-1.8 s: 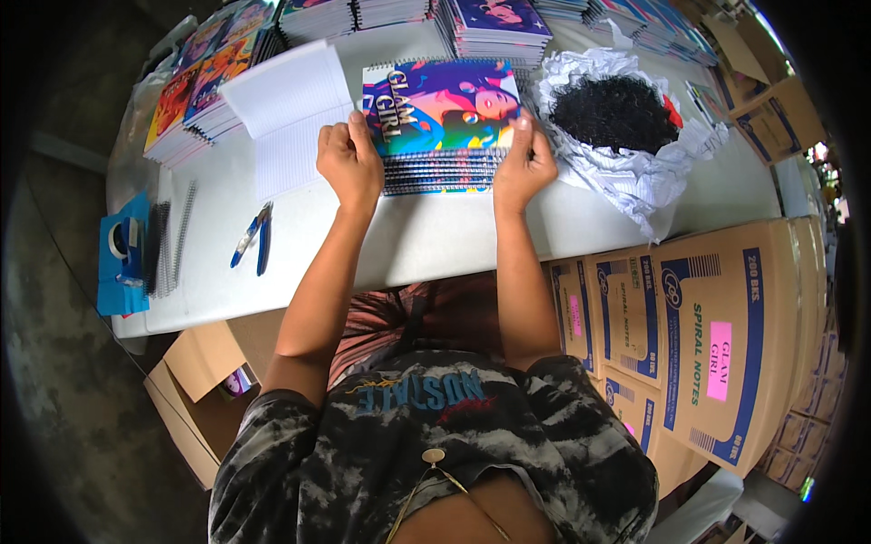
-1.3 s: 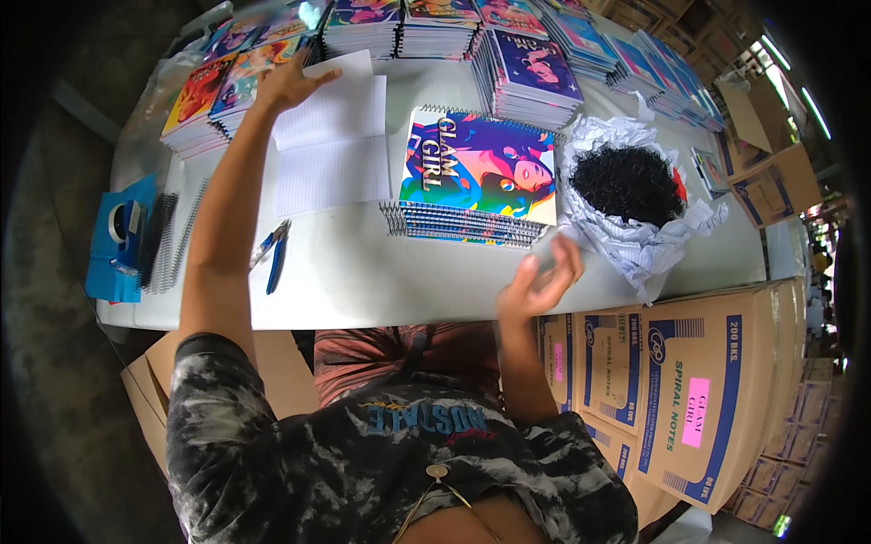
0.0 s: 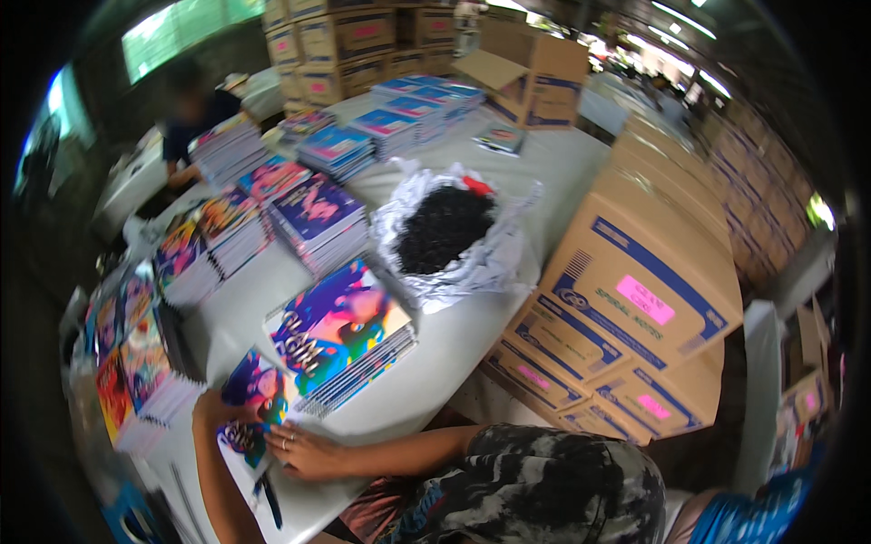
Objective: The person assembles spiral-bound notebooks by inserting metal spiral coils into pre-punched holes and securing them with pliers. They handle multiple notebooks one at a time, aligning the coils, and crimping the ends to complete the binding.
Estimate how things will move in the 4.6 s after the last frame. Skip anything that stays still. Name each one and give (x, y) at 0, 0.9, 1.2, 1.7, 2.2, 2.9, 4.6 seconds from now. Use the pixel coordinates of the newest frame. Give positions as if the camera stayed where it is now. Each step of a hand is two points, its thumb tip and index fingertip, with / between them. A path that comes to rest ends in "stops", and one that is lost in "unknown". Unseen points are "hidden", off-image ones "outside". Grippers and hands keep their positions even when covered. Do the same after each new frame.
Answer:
Glam Girl notebook with blue-pink back: (253, 405) (227, 474) (317, 459) (309, 483) (300, 476) (300, 473) (314, 447)
left hand: (251, 417)/(225, 402) (185, 497)/(168, 475) (277, 476)/(262, 463) (308, 480)/(279, 469) (315, 476)/(292, 465) (307, 478)/(291, 471) (320, 464)/(305, 454)
right hand: (286, 471)/(271, 443) (277, 468)/(250, 451) (334, 437)/(328, 417) (349, 434)/(345, 424) (353, 430)/(346, 419) (356, 426)/(345, 416) (333, 433)/(322, 405)

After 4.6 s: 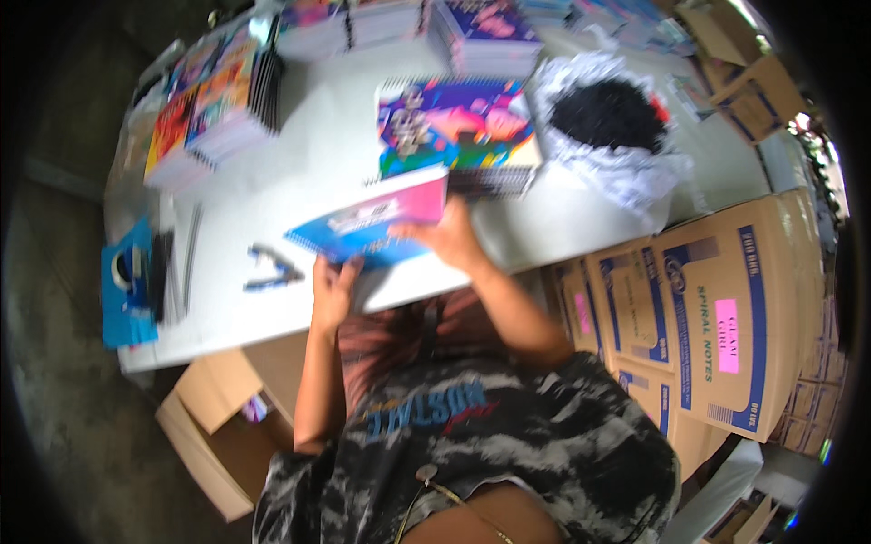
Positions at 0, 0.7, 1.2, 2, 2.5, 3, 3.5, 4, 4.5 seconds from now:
Glam Girl notebook with blue-pink back: (373, 224) (362, 261) (379, 245) (391, 239) (393, 233) (389, 226) (389, 227) (379, 240) (373, 272)
black metal spiral coil: hidden hidden hidden hidden hidden (287, 224) (269, 223) (292, 217) (270, 230)
loose bunch of metal spiral coils: (191, 258) (191, 258) (191, 258) (207, 244) (212, 242) (208, 257) stops
left hand: (356, 260)/(348, 242) (303, 272)/(299, 264) (344, 265)/(330, 242) (217, 246)/(206, 245) (199, 227)/(193, 235) (284, 224)/(290, 240) (285, 217)/(282, 211) (313, 233)/(294, 188) (352, 305)/(298, 238)
right hand: (394, 232)/(401, 198) (424, 272)/(408, 242) (420, 251)/(419, 207) (436, 241)/(426, 223) (434, 235)/(425, 210) (431, 223)/(422, 199) (430, 230)/(420, 208) (427, 243)/(406, 224) (408, 267)/(392, 245)

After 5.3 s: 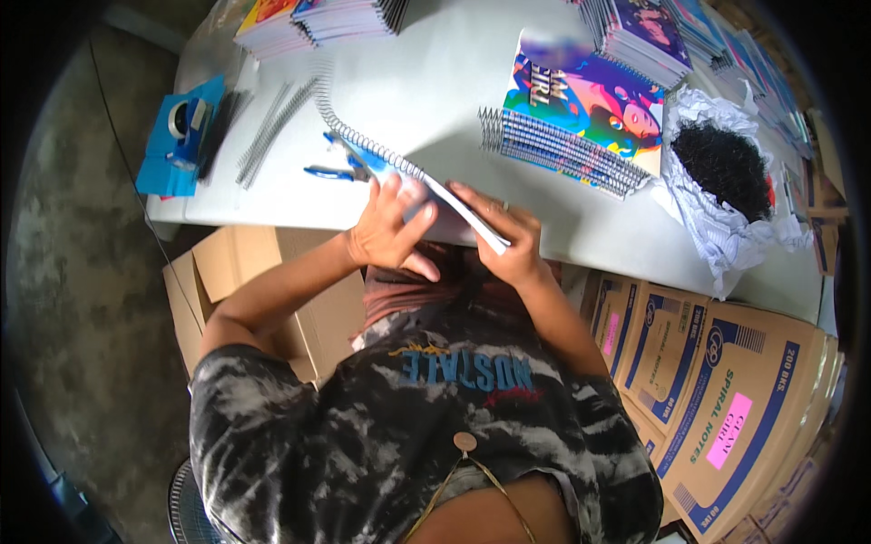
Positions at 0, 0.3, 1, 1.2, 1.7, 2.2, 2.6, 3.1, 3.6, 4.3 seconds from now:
Glam Girl notebook with blue-pink back: (435, 200) (426, 191) (383, 153) (442, 199) (399, 158) (390, 252) (395, 226) (611, 82) (547, 95) (547, 95)
black metal spiral coil: (346, 133) (361, 141) (381, 132) (436, 188) (402, 143) (368, 173) (438, 185) (588, 123) (564, 165) (564, 165)
left hand: (430, 267)/(401, 182) (438, 266)/(419, 184) (468, 276)/(469, 170) (468, 276)/(470, 198) (467, 286)/(430, 192) (344, 187)/(350, 171) (366, 180)/(365, 175) (523, 52)/(505, 35) (457, 53)/(468, 58) (407, 120)/(396, 103)
right hand: (461, 215)/(456, 182) (460, 214)/(453, 181) (448, 212)/(446, 169) (440, 222)/(438, 175) (428, 218)/(432, 158) (375, 181)/(373, 168) (392, 194)/(390, 169) (661, 145)/(676, 148) (683, 154)/(644, 132) (692, 220)/(688, 197)

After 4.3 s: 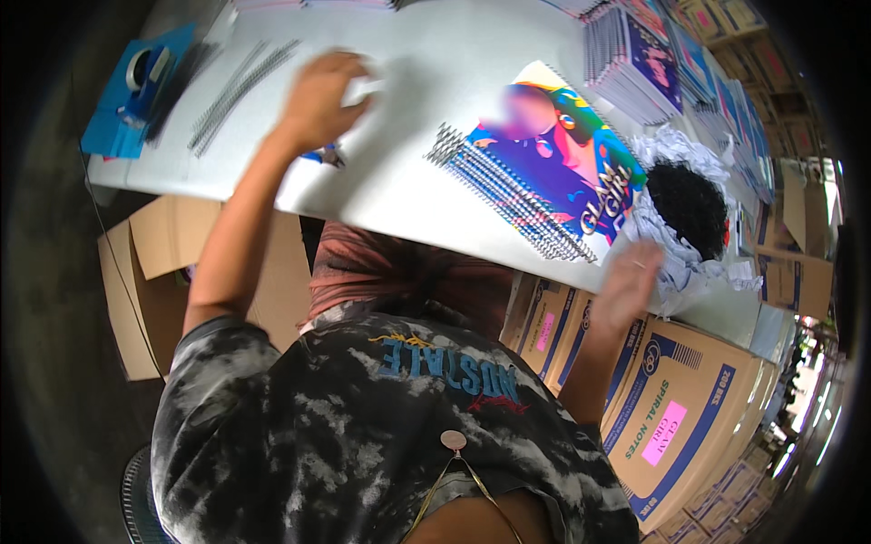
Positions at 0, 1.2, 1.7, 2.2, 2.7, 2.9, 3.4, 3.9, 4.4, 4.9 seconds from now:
blue-handled pliers: (324, 155) (409, 215) (429, 212) (431, 207) (434, 208) (436, 206) stops
left hand: (387, 106)/(376, 85) (425, 218)/(452, 203) (439, 204)/(476, 208) (438, 183)/(469, 207) (437, 186)/(471, 213) (441, 179)/(476, 205) (448, 177)/(485, 202) (449, 176)/(486, 200) (443, 183)/(476, 208) (441, 171)/(480, 201)
right hand: (654, 251)/(651, 227) (445, 155)/(448, 148) (443, 152)/(448, 148) (446, 148)/(453, 142) (453, 145)/(450, 140) (452, 143)/(450, 140) (461, 144)/(447, 147) (456, 141)/(463, 137) (451, 128)/(460, 132) (442, 130)/(445, 127)

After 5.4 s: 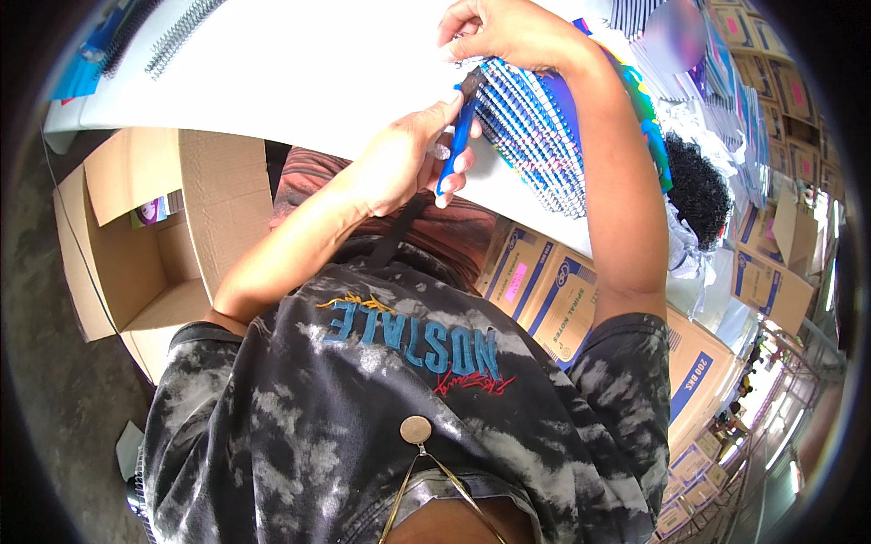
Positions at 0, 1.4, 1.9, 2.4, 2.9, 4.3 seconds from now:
blue-handled pliers: (461, 124) (496, 129) (479, 118) (411, 128) (487, 138) (451, 97)
left hand: (450, 96)/(480, 137) (482, 87)/(518, 133) (447, 81)/(484, 124) (390, 98)/(424, 126) (454, 81)/(517, 135) (459, 109)/(440, 114)
right hand: (458, 58)/(452, 50) (441, 26)/(439, 32) outside (745, 174)/(743, 181) (523, 102)/(538, 71) (520, 106)/(544, 58)

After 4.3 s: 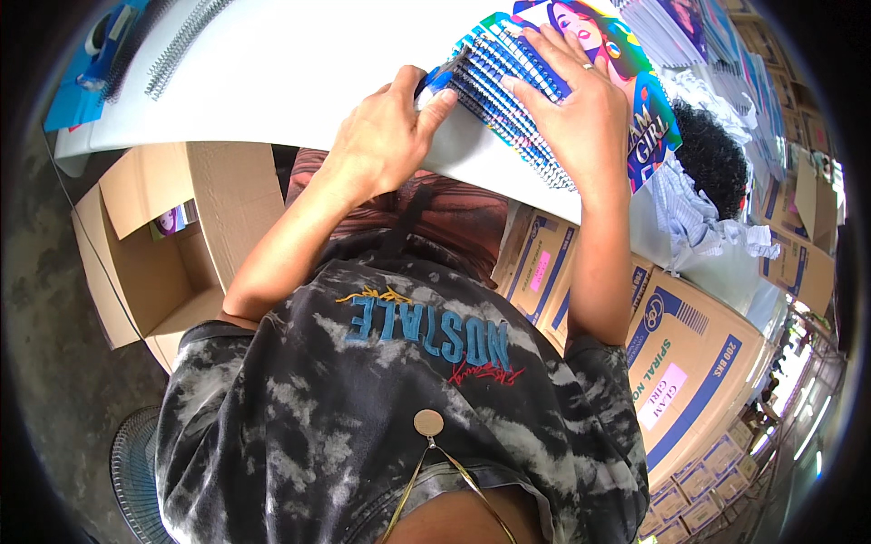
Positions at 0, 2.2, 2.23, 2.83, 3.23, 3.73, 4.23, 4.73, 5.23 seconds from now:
Glam Girl notebook with blue-pink back: (599, 84) (599, 84) (599, 84) (599, 84) (599, 84) (573, 78) (535, 42) (504, 30) (515, 30)
stack of spiral notebooks: (506, 112) (506, 112) (506, 112) (506, 112) (506, 112) (504, 96) (556, 105) (533, 103) (539, 106)
blue-handled pliers: (437, 79) (418, 100) (417, 105) (426, 101) (426, 105) (332, 51) stops
left hand: (448, 90)/(435, 100) (415, 91)/(433, 129) (421, 95)/(429, 130) (431, 100)/(421, 129) (431, 123)/(416, 124) (414, 90)/(374, 61) outside/(521, 8) outside (410, 50)/(432, 33)
right hand: (509, 81)/(525, 29) (506, 98)/(531, 12) (501, 99)/(531, 11) (495, 78)/(486, 19) (494, 76)/(482, 21) (625, 45)/(604, 43) (606, 77)/(540, 69) (534, 62)/(539, 81) (622, 12)/(549, 17)

